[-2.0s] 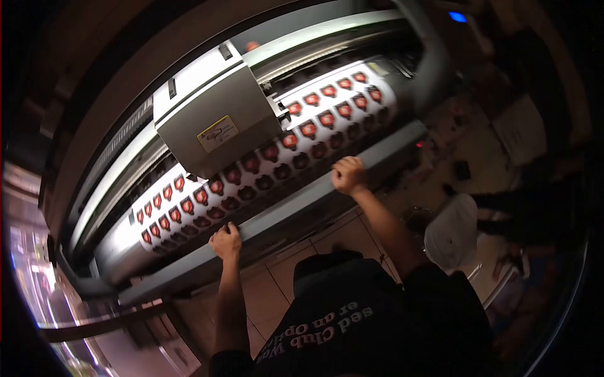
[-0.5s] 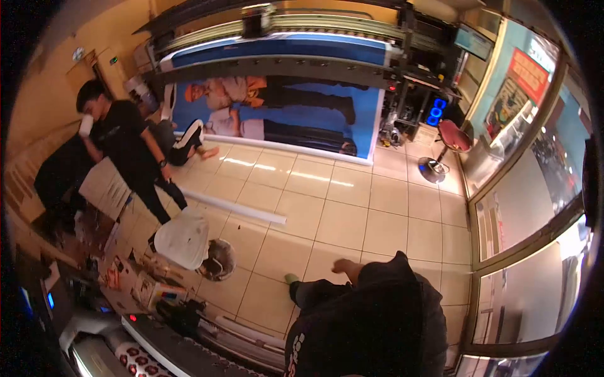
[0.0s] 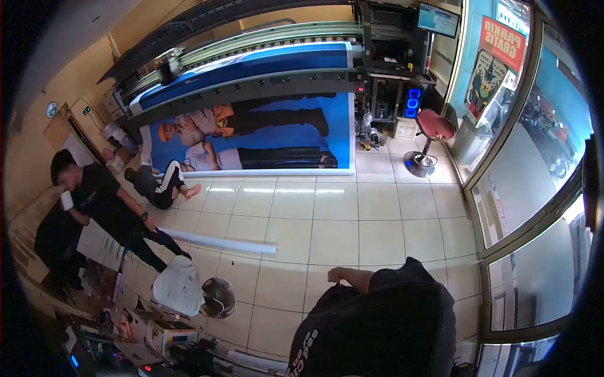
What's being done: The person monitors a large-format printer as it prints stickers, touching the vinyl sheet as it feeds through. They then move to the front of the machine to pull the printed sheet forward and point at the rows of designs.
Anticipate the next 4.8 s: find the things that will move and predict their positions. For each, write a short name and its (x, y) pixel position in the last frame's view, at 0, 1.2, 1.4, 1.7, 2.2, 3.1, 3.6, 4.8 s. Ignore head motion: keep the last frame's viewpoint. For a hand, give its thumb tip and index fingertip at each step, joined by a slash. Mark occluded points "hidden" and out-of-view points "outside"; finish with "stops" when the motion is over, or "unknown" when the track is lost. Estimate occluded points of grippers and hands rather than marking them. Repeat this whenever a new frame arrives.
left hand: (225, 357)/(220, 358) outside outside outside outside outside outside outside
right hand: (330, 281)/(332, 282) (349, 271)/(345, 271) (347, 272)/(342, 274) (317, 276)/(316, 278) (257, 349)/(258, 348) outside stops

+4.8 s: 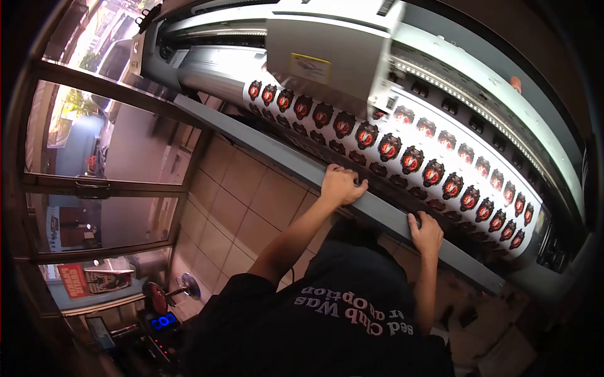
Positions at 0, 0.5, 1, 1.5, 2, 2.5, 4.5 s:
white vinyl sheet printed with red and black stickers: (396, 156) (396, 156) (396, 156) (396, 156) (396, 156) (396, 156) (359, 159)
left hand: (365, 182)/(354, 182) (365, 181)/(355, 179) (368, 182)/(357, 178) (361, 195)/(359, 188) (262, 276)/(262, 274) (272, 261)/(273, 261) (284, 172)/(285, 165)
right hand: (412, 215)/(420, 214) (412, 215)/(419, 223) (416, 218)/(421, 222) (413, 225)/(419, 230) (304, 290)/(305, 285) (338, 188)/(351, 174) (355, 198)/(360, 193)

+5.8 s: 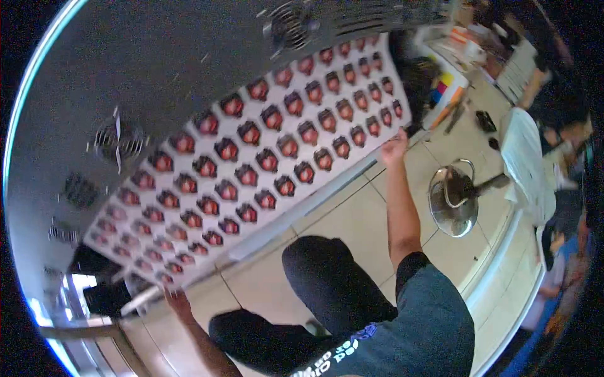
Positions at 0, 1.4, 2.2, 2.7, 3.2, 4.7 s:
white vinyl sheet printed with red and black stickers: (264, 156) (230, 173) (225, 170) hidden hidden (248, 161)
left hand: (172, 288)/(165, 280) (154, 282)/(156, 281) (281, 356)/(271, 363) unknown
right hand: (399, 127)/(392, 122) (321, 184)/(315, 182) (306, 185)/(306, 181) unknown

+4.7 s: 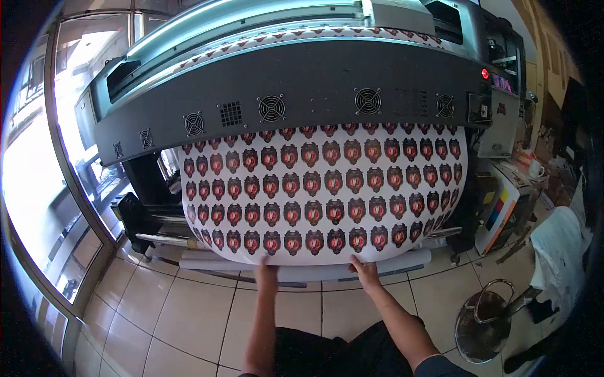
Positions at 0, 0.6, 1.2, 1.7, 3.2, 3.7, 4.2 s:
white vinyl sheet printed with red and black stickers: (321, 193) (325, 195) (323, 199) (316, 198) (315, 197) (312, 197) (313, 182)
left hand: (265, 256)/(268, 253) (168, 245)/(169, 238) (165, 249)/(165, 249) (172, 248)/(172, 250) (201, 238)/(201, 240) (208, 248)/(198, 245) (325, 263)/(318, 243)
right hand: (351, 256)/(353, 253) (383, 248)/(381, 242) (478, 225)/(478, 225) (474, 229)/(474, 229) (341, 259)/(333, 242) (329, 265)/(321, 245) (330, 267)/(323, 247)

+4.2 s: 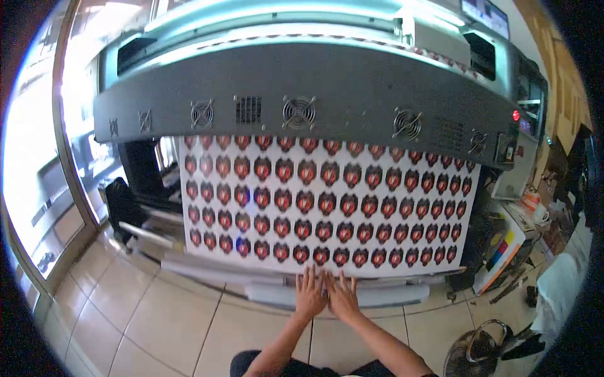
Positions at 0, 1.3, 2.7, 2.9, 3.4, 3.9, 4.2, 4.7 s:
white vinyl sheet printed with red and black stickers: (326, 203) (339, 206) (331, 208) stops
right hand: (330, 296)/(327, 275) (335, 302)/(349, 274) stops

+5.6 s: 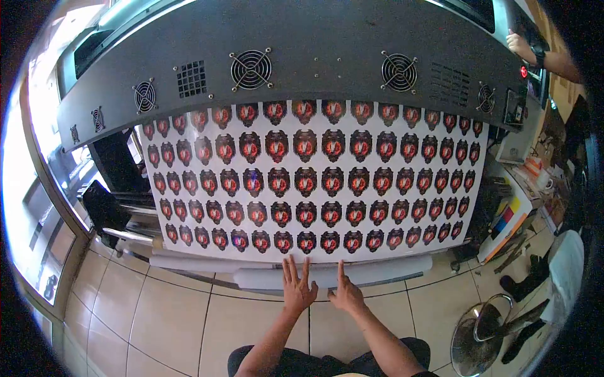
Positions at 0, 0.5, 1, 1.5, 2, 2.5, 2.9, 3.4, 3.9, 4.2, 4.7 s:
white vinyl sheet printed with red and black stickers: (316, 181) (316, 181) (316, 182) (315, 181) (315, 182) (315, 181) (315, 181) (315, 181) (315, 181) (316, 182) (287, 184)

